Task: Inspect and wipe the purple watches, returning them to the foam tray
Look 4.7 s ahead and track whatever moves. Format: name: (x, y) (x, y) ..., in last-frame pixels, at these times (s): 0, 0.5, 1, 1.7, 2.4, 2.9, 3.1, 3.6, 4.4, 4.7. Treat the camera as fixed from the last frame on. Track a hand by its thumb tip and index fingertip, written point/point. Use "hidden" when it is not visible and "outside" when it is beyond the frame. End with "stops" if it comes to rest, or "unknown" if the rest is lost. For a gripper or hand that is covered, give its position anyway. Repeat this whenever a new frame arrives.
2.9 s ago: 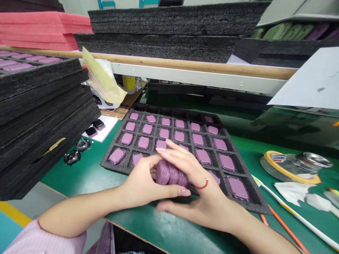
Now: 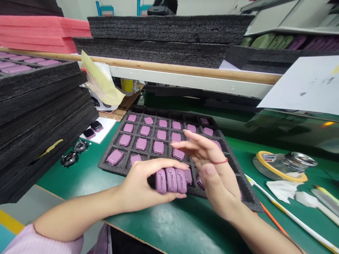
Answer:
bunch of purple watches: (171, 181) (171, 181) (164, 175) (166, 173) (163, 173) (162, 173) (162, 173) (162, 174) (167, 176) (173, 187)
clear protective film: hidden hidden hidden (190, 156) (190, 143) (185, 145) (184, 145) (183, 147) hidden hidden
left hand: (186, 199)/(186, 169) (179, 187)/(190, 171) (177, 166)/(181, 164) (167, 154)/(181, 165) (165, 154)/(180, 165) (164, 156)/(180, 166) (164, 155)/(180, 165) (162, 153)/(179, 165) (184, 177)/(181, 172) (191, 191)/(184, 183)
right hand: (201, 166)/(186, 133) (178, 165)/(162, 146) (162, 181)/(164, 141) (197, 154)/(200, 161) (202, 151)/(209, 149) (197, 154)/(197, 152) (198, 154)/(198, 153) (197, 158)/(195, 154) (192, 193)/(188, 185) (275, 200)/(276, 206)

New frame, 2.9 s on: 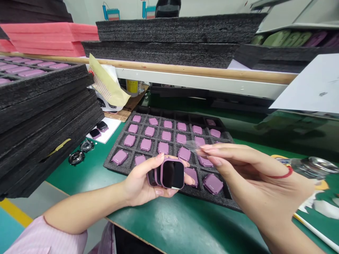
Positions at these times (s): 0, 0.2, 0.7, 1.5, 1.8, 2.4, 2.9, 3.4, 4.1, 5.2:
bunch of purple watches: (167, 174) (167, 174) (167, 175) (172, 177) (179, 189) (182, 211) (182, 211) (183, 211) stops
orange stick: (269, 222) (269, 222) (269, 222) (269, 222) (269, 222) (275, 200) outside outside outside outside
left hand: (170, 156)/(186, 167) (169, 156)/(186, 166) (168, 154)/(185, 167) (190, 179)/(187, 173) (197, 194)/(189, 185) (189, 216)/(191, 209) (188, 216)/(186, 212) (189, 217)/(184, 210) stops
right hand: (204, 156)/(205, 153) (205, 156)/(206, 155) (204, 160)/(202, 156) (199, 196)/(195, 187) (290, 208)/(290, 214) (258, 195)/(269, 203) outside (270, 240)/(250, 225) (211, 243)/(212, 249) (213, 247)/(212, 246)

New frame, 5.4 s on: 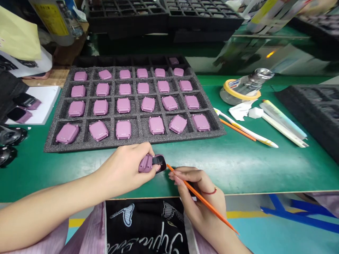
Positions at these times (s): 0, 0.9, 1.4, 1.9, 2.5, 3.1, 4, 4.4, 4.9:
orange stick: (202, 199) (209, 180) (231, 175) outside (232, 154) (209, 185) (208, 178) (206, 182) (203, 209)
left hand: (157, 166)/(152, 161) (158, 168)/(152, 163) (205, 156)/(208, 143) unknown
right hand: (178, 179)/(175, 179) (189, 167)/(182, 165) (228, 176)/(194, 168) (307, 56)/(292, 58) (208, 141)/(198, 143) (177, 171)/(179, 176) (175, 167)/(177, 172) (177, 170)/(178, 176) (185, 181)/(177, 163)

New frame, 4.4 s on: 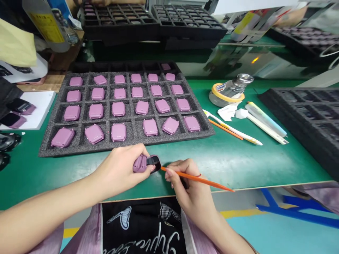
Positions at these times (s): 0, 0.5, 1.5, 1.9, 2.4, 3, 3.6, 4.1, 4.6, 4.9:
bunch of purple watches: (146, 164) (146, 164) (145, 165) (139, 160) (115, 143) (106, 139) (109, 140) (111, 141) stops
clear protective film: hidden hidden hidden hidden hidden (113, 135) (141, 74) (134, 84) hidden hidden
orange stick: (197, 179) (195, 205) (247, 121) (232, 116) stops
left hand: (152, 166)/(147, 162) (152, 166)/(146, 162) (150, 167)/(148, 164) (152, 161)/(147, 155) (100, 116)/(126, 134) (90, 112)/(123, 135) (93, 113)/(129, 135) (93, 114)/(132, 128) (96, 115)/(131, 132) (94, 114)/(130, 130)
right hand: (171, 169)/(172, 175) (179, 180)/(170, 162) (235, 111)/(220, 111) (156, 150)/(143, 122) (108, 125)/(108, 125) (125, 126)/(103, 119) (146, 78)/(145, 76) (143, 86)/(139, 79) (130, 157)/(100, 127) (125, 164)/(99, 128)

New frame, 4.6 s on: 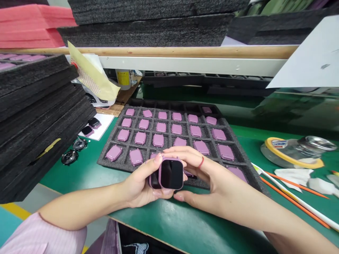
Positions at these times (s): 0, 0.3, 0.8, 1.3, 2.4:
right hand: (174, 191)/(160, 159) (170, 195)/(159, 159) (172, 184)/(168, 141) (180, 173)/(177, 176) (170, 177)/(169, 151)

